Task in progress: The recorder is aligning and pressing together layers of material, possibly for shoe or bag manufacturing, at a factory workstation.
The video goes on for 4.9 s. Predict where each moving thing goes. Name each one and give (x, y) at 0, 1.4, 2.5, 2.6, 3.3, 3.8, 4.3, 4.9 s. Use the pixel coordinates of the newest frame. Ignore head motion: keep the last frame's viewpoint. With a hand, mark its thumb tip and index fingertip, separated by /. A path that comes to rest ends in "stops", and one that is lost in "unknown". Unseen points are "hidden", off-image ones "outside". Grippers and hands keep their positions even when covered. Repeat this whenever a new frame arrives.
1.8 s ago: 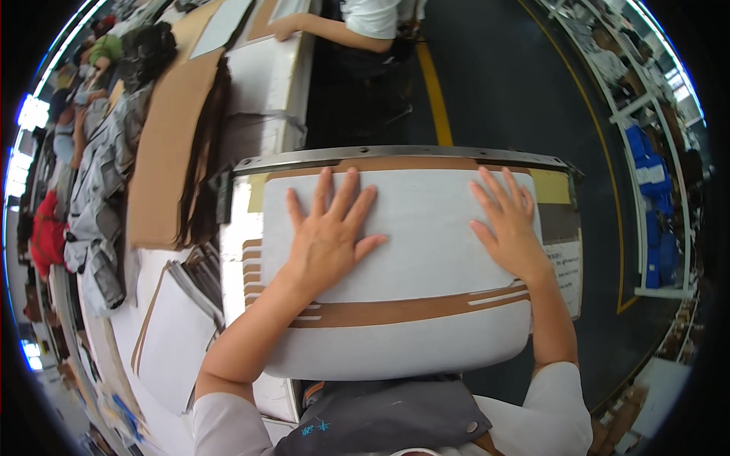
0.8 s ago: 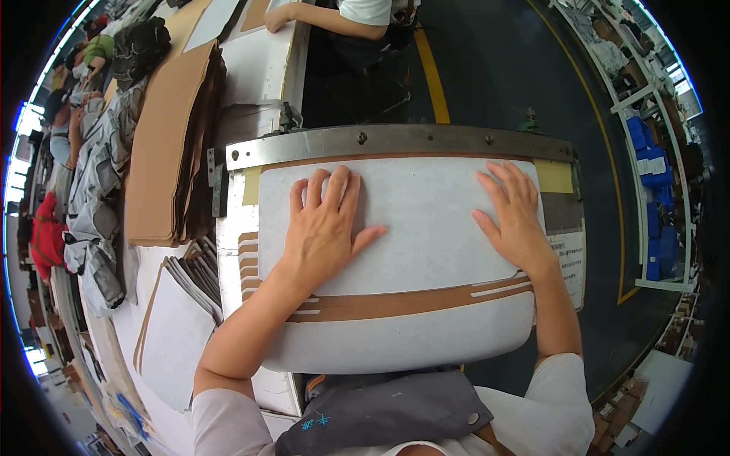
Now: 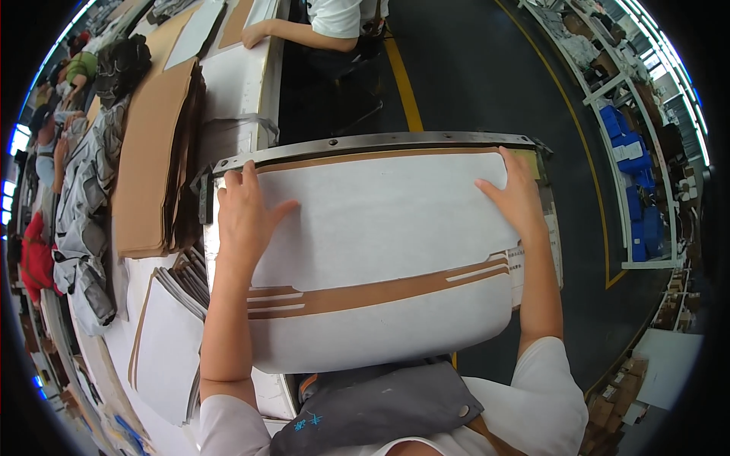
white panel with brown edge: (382, 217) (164, 348) stops
white panel with brown edge: (386, 331) (362, 327) (370, 214) (371, 210) (370, 214) (370, 212) (369, 213) (368, 218)
left hand: (282, 203)/(246, 162) (316, 314)/(308, 279) unknown
right hand: (481, 180)/(502, 148) (392, 309)/(375, 272) (426, 202)/(423, 170) (426, 196)/(424, 163) (431, 197)/(429, 164) (435, 196)/(433, 162) (435, 196)/(433, 162) (433, 198)/(438, 165)

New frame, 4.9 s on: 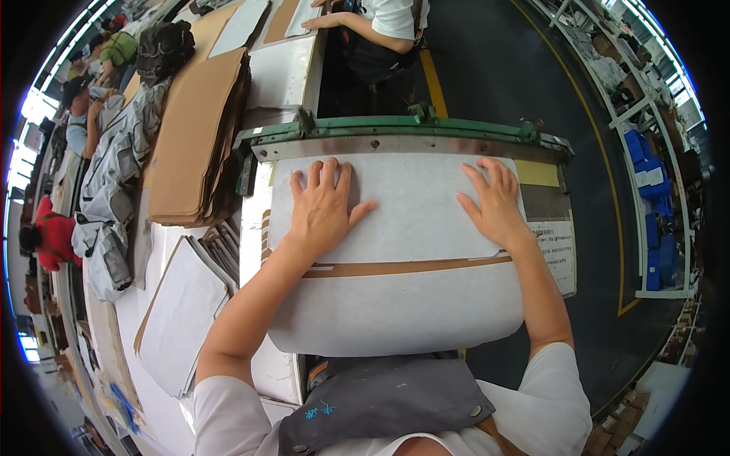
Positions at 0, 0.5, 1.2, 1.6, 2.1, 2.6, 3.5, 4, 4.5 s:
white panel with brown edge: (399, 207) (394, 203) (256, 274) (213, 322) (182, 317) (178, 313) stops
white panel with brown edge: (399, 310) (399, 310) (399, 310) (399, 310) (399, 310) (387, 299) (411, 210) (403, 201) (404, 200)
left hand: (369, 203)/(344, 165) (307, 188)/(273, 151) (152, 305)/(148, 297) (159, 360)/(156, 354) (152, 361)/(144, 360) (342, 302)/(332, 263) (342, 169)/(337, 131) (377, 199)/(364, 158) (377, 201)/(361, 162)
right hand: (459, 198)/(466, 167) (500, 178)/(516, 154) (414, 193)/(412, 171) (272, 246)/(266, 226) (201, 228)/(207, 218) (418, 282)/(409, 243) (474, 165)/(472, 144) (454, 194)/(453, 163) (458, 195)/(459, 165)

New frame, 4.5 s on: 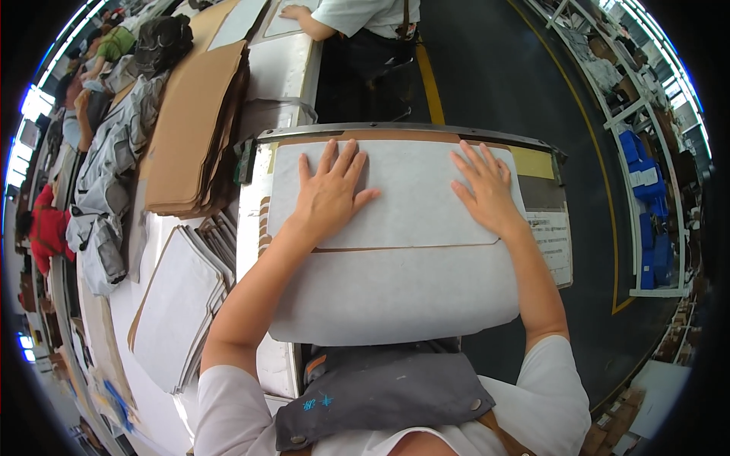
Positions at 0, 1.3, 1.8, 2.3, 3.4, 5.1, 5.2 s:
white panel with brown edge: (399, 192) hidden (398, 196) (396, 200) (336, 196) (172, 305) (172, 305)
white panel with brown edge: (397, 294) (397, 294) (397, 294) (397, 294) (397, 294) (388, 238) (403, 193)

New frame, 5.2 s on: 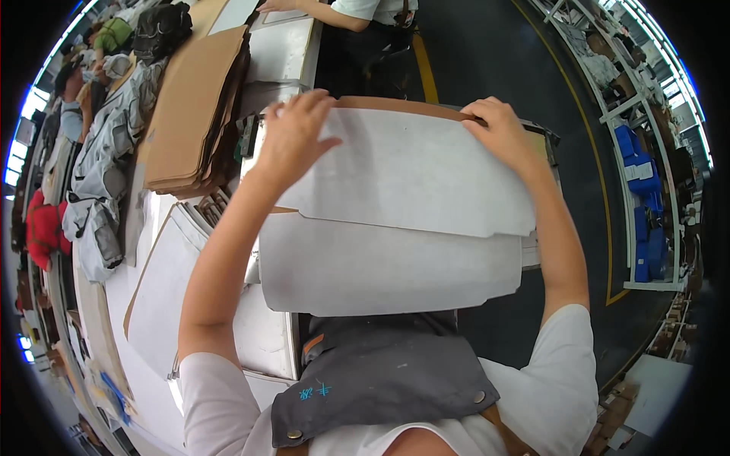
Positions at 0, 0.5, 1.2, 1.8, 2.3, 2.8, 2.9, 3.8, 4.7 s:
white panel with brown edge: (401, 169) (391, 171) (391, 176) (391, 181) stops
left hand: (333, 137)/(332, 103) (364, 166)/(350, 131) unknown
right hand: (464, 128)/(463, 119) (455, 169)/(457, 143) unknown

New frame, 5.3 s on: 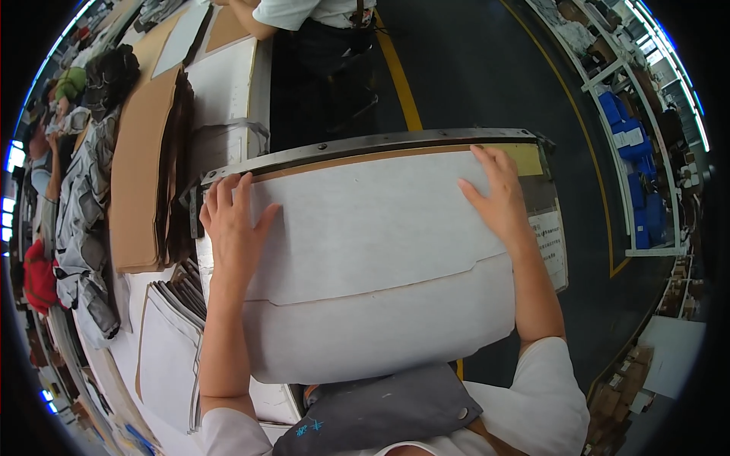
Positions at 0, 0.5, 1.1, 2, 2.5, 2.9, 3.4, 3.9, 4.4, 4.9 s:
white panel with brown edge: (365, 222) (362, 225) (359, 232) (382, 413) (293, 395) (185, 413) (190, 342) (165, 360) stops
white panel with brown edge: (382, 328) (382, 328) (382, 328) (382, 328) (382, 328) (382, 328) (382, 328) (382, 328) (382, 328) (366, 316)
left hand: (268, 207)/(243, 174) (289, 202)/(275, 170) (291, 188)/(283, 183) (217, 267)/(216, 268) (200, 309)/(199, 310) (153, 424)/(155, 425) (146, 374)/(144, 373) (319, 299)/(310, 265) (319, 285)/(300, 254) (307, 281)/(301, 271)
right hand: (463, 185)/(474, 148) (420, 173)/(415, 145) (422, 156)/(417, 140) (530, 275)/(509, 261) (489, 243)/(485, 232) (188, 330)/(193, 322) (228, 236)/(218, 229) (417, 270)/(409, 229) stops

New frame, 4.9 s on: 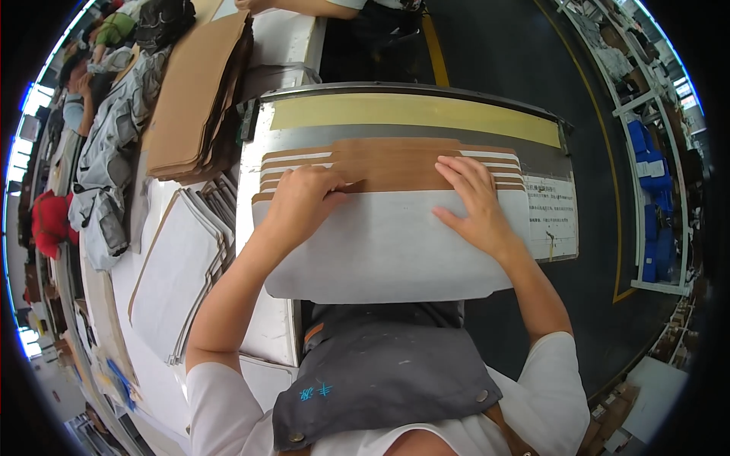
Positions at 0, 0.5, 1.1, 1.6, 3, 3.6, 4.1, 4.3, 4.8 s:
white panel with brown edge: (390, 242) (409, 247) (415, 148) (400, 148) (407, 145) (389, 145) (400, 146) stops
left hand: (339, 202)/(336, 191) (341, 248)/(349, 236) (333, 116)/(333, 88) (378, 157)/(373, 116) (367, 159)/(359, 117) (379, 158)/(362, 120) (370, 160)/(358, 119) (367, 160)/(355, 119) (371, 160)/(351, 120)
right hand: (437, 212)/(439, 167) (466, 217)/(461, 176) (490, 118)/(489, 99) (454, 156)/(451, 124) (452, 164)/(456, 129) unknown

